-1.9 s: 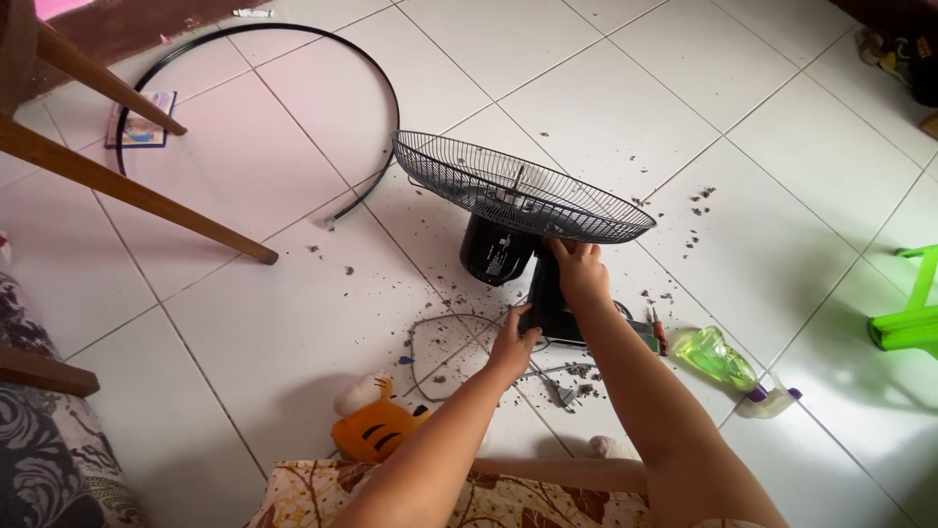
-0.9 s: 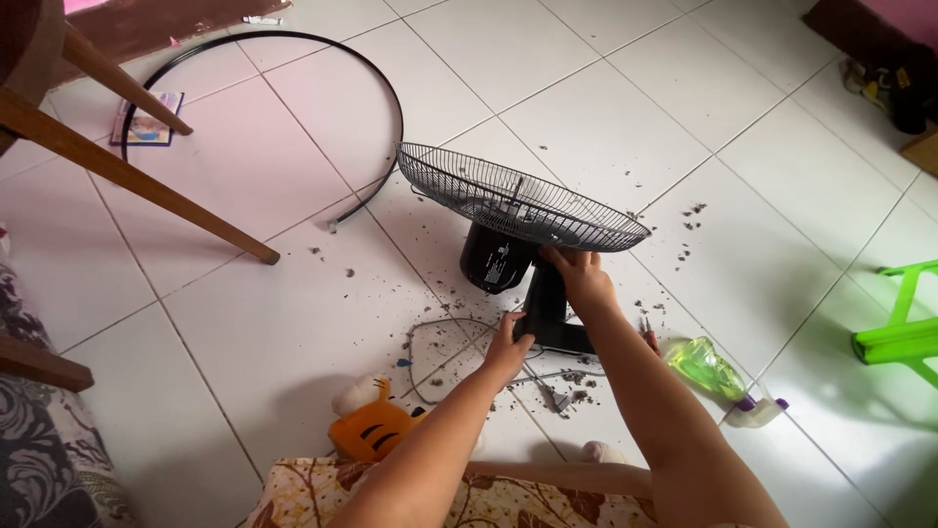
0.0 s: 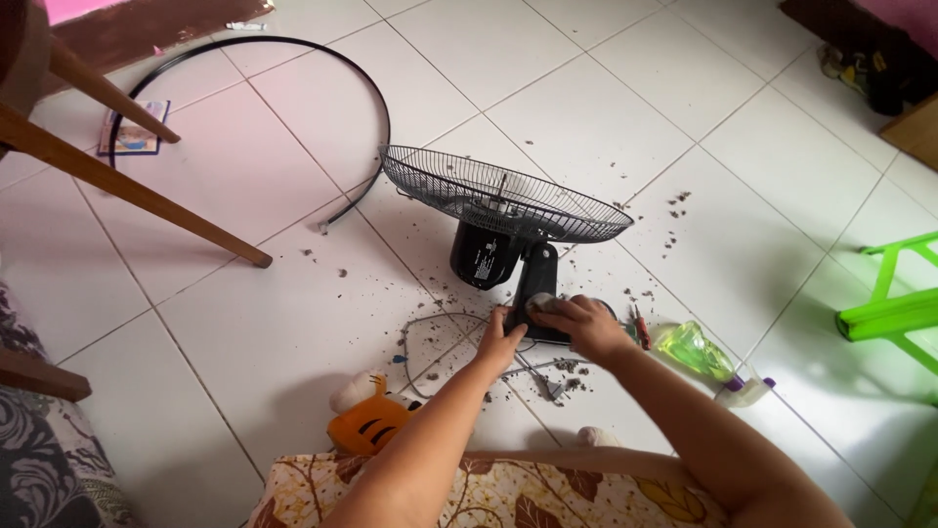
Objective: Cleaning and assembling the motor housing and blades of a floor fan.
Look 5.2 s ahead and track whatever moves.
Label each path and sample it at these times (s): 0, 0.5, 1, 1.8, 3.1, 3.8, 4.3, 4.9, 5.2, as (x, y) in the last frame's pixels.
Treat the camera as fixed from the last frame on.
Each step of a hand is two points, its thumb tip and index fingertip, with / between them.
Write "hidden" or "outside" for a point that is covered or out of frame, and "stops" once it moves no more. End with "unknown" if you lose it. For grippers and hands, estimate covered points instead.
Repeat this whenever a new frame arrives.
black fan with rear wire grille: (495, 241) (503, 237) (503, 238) (511, 237) (521, 261) (531, 249) (501, 233) (515, 230) (514, 219)
small gray cleaning cloth: (541, 304) (532, 297) (590, 300) (650, 289) (610, 297) (664, 123) (659, 101) (587, 262) (478, 284)
left hand: (525, 325)/(513, 310) (536, 326)/(521, 306) (536, 328)/(520, 307) (501, 278)/(460, 251) (473, 267)/(438, 234) (390, 188)/(389, 238) (337, 249)/(362, 273) (352, 253)/(374, 262) (361, 254)/(382, 260)
right hand: (574, 336)/(538, 314) (555, 323)/(529, 297) (595, 313)/(574, 295) (642, 303)/(642, 277) (615, 302)/(594, 272) (671, 147)/(642, 122) (653, 124)/(672, 72) (556, 266)/(596, 244) (491, 312)/(498, 276)

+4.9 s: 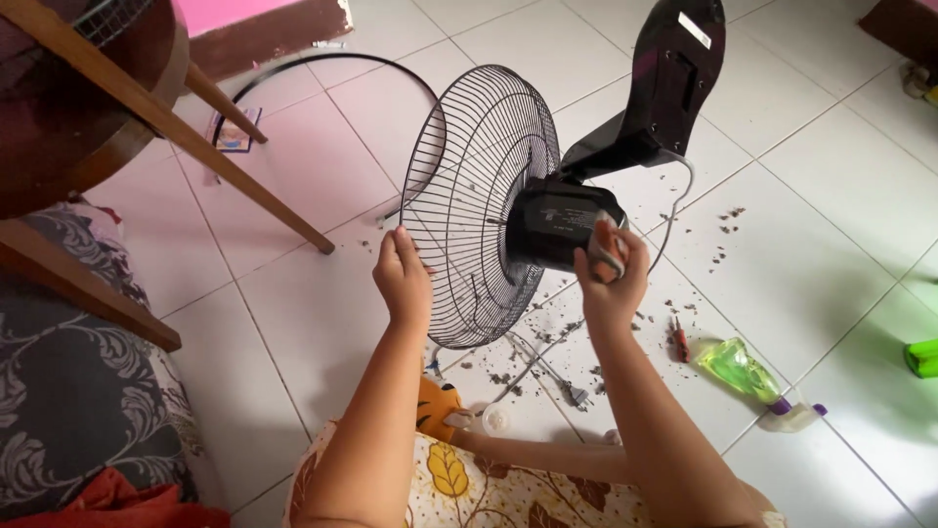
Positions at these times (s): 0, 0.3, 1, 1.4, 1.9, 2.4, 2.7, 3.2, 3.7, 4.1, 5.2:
black fan with rear wire grille: (542, 220) (542, 210) (537, 207) (547, 208) (548, 206) (547, 200) (550, 202) stops
small gray cleaning cloth: (605, 249) (506, 264) (529, 292) (533, 268) (522, 273) (501, 274) (527, 246) (537, 263) stops
left hand: (401, 226)/(419, 238) (409, 228)/(425, 237) (402, 224)/(418, 233) (414, 217)/(431, 227) (421, 207)/(436, 221) (421, 208)/(437, 219) (423, 211)/(437, 222) (426, 214)/(440, 231) (426, 214)/(440, 226) (423, 217)/(436, 224) (431, 219)/(445, 235)
right hand: (577, 253)/(614, 233) (516, 290)/(523, 257) (534, 312)/(517, 295) (527, 294)/(524, 266) (523, 297)/(521, 266) (511, 298)/(509, 262) (534, 276)/(529, 248) (543, 275)/(539, 255) (544, 280)/(532, 256) (539, 280)/(530, 253) (537, 277)/(534, 257)

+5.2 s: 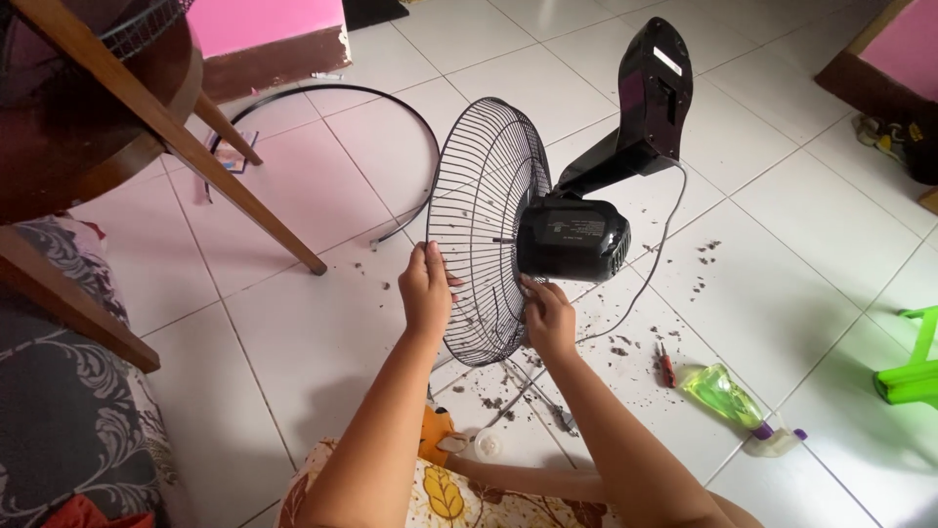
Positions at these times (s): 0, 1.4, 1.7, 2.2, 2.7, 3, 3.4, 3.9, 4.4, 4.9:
small gray cleaning cloth: (528, 289) (539, 293) (522, 337) (507, 340) (506, 337) (503, 354) (490, 344) (506, 331) (507, 347) (546, 343)
left hand: (434, 243)/(446, 260) (435, 243)/(446, 256) (424, 243)/(433, 250) (433, 242)/(442, 251) (438, 236)/(447, 252) (438, 239)/(449, 254) (434, 238)/(446, 257) (449, 242)/(458, 257) (464, 250)/(471, 266) (444, 245)/(453, 258)
right hand: (532, 302)/(529, 283) (555, 313)/(547, 291) (529, 338)/(518, 338) (519, 343)/(516, 334) (519, 332)/(518, 342) (505, 363)/(500, 341) (483, 354)/(494, 326) (497, 323)/(502, 315) (506, 347)/(511, 343) (537, 335)/(546, 340)

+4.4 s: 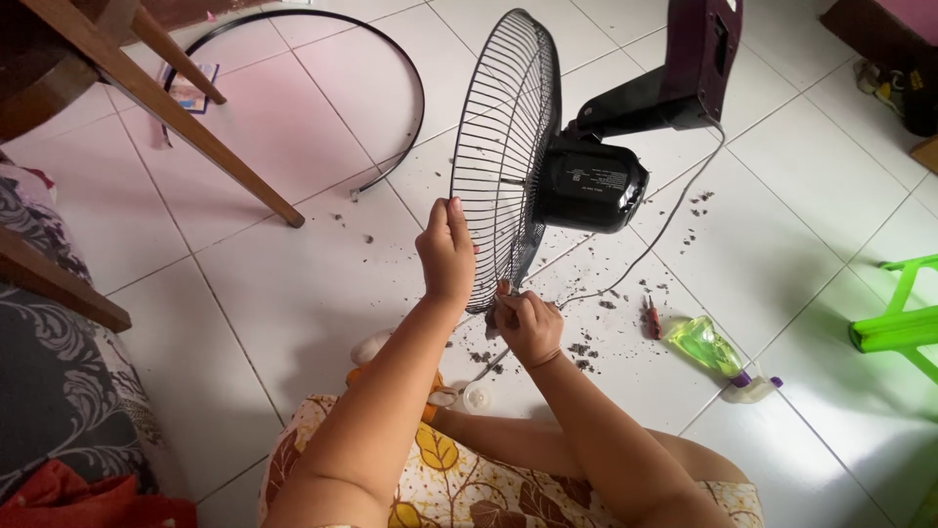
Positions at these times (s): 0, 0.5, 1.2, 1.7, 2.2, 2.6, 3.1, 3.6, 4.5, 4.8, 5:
black fan with rear wire grille: (566, 179) (552, 173) (522, 182) (513, 188) (520, 190) (518, 185) (514, 192) (531, 184) (514, 206) (518, 214) (521, 217)
small gray cleaning cloth: (501, 304) (540, 298) (522, 283) (532, 277) (510, 292) (562, 288) (555, 286) (520, 286) (537, 267) (569, 242) (539, 257)
left hand: (458, 200)/(465, 219) (435, 194)/(445, 209) (388, 214)/(378, 197) (426, 228)/(386, 219) (453, 244)/(393, 240) (454, 247)/(394, 248) (438, 246)/(384, 249) (463, 260)/(445, 269) (437, 274)/(417, 277) (460, 282)/(402, 286) (462, 284)/(404, 288)
right hand: (500, 304)/(506, 300) (531, 291)/(540, 296) (508, 288)/(515, 281) (518, 284)/(528, 276) (523, 303)/(519, 279) (560, 299)/(555, 288) (551, 293)/(545, 282) (522, 294)/(518, 282) (546, 280)/(540, 249) (576, 257)/(572, 247) (548, 267)/(537, 246)

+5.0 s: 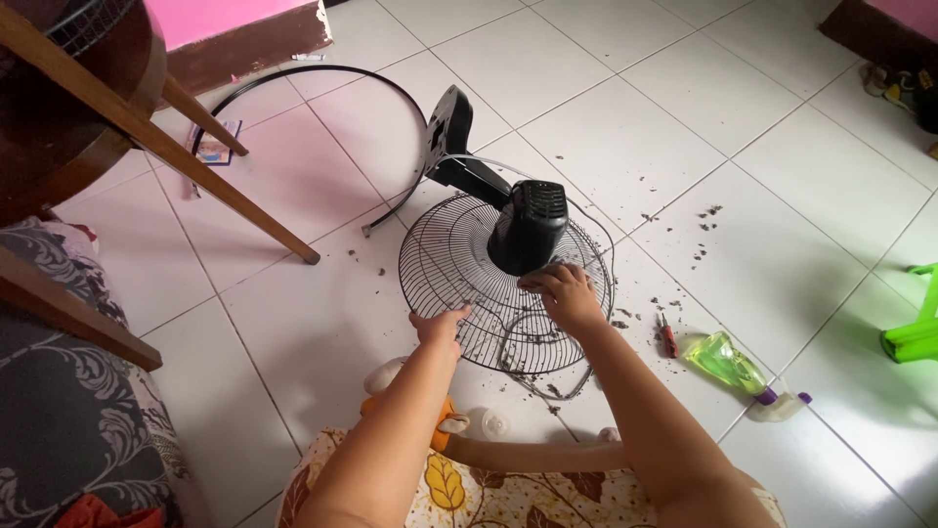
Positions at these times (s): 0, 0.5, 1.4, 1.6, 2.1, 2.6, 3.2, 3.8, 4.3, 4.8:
black fan with rear wire grille: (520, 242) (531, 249) (530, 249) (533, 247) (534, 252) (532, 242) (542, 248) (541, 242) (539, 240) (536, 235)
small gray cleaning cloth: (536, 279) (547, 287) (560, 282) (526, 289) (557, 284) (490, 304) (475, 310) (480, 307) (469, 323) (508, 307)
left hand: (467, 309)/(413, 316) (467, 312)/(419, 310) (461, 312)/(417, 306) (465, 313)/(417, 309) (467, 312)/(423, 306) (436, 288)/(432, 290) (440, 312)/(445, 306) (435, 299)/(439, 299) (434, 291)/(433, 289) (427, 289)/(421, 282)
right hand: (546, 288)/(534, 268) (549, 298)/(543, 290) (566, 283)/(557, 276) (532, 291)/(520, 290) (559, 287)/(556, 283) (482, 339)/(469, 322) (478, 353)/(473, 347) (492, 353)/(478, 344) (485, 365)/(471, 364) (516, 323)/(498, 312)

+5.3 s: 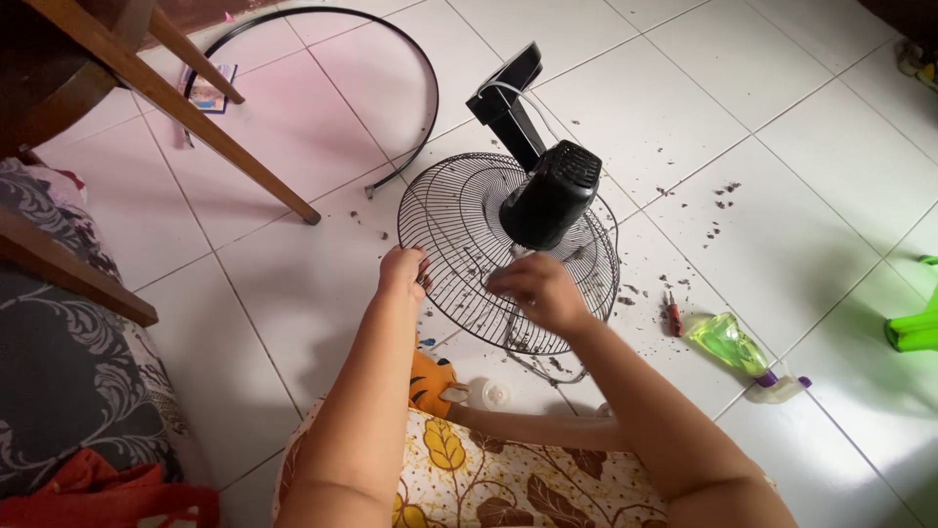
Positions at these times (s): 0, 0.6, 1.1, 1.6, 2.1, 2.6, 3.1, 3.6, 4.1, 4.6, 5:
black fan with rear wire grille: (538, 210) (545, 210) (556, 201) (570, 192) (572, 195) (568, 194) (570, 200) (566, 195) (564, 201) (562, 199) (554, 188)
small gray cleaning cloth: (506, 282) (515, 277) (532, 268) (550, 249) (536, 260) (532, 266) (536, 261) (537, 262) (543, 275) (542, 273) (532, 272)
left hand: (421, 252)/(418, 246) (435, 256)/(430, 247) (453, 253)/(446, 244) (475, 249)/(457, 228) (489, 255)/(465, 241) (485, 254)/(460, 241) (491, 259)/(458, 238) (486, 256)/(462, 240) (485, 258)/(454, 239) (482, 257)/(456, 241) (474, 243)/(451, 239)
right hand: (511, 291)/(491, 285) (520, 284)/(506, 269) (525, 274)/(526, 262) (549, 257)/(549, 240) (534, 259)/(543, 254) (529, 271)/(529, 262) (534, 270)/(535, 248) (529, 271)/(533, 257) (530, 283)/(524, 269) (528, 284)/(530, 280) (523, 271)/(521, 261)

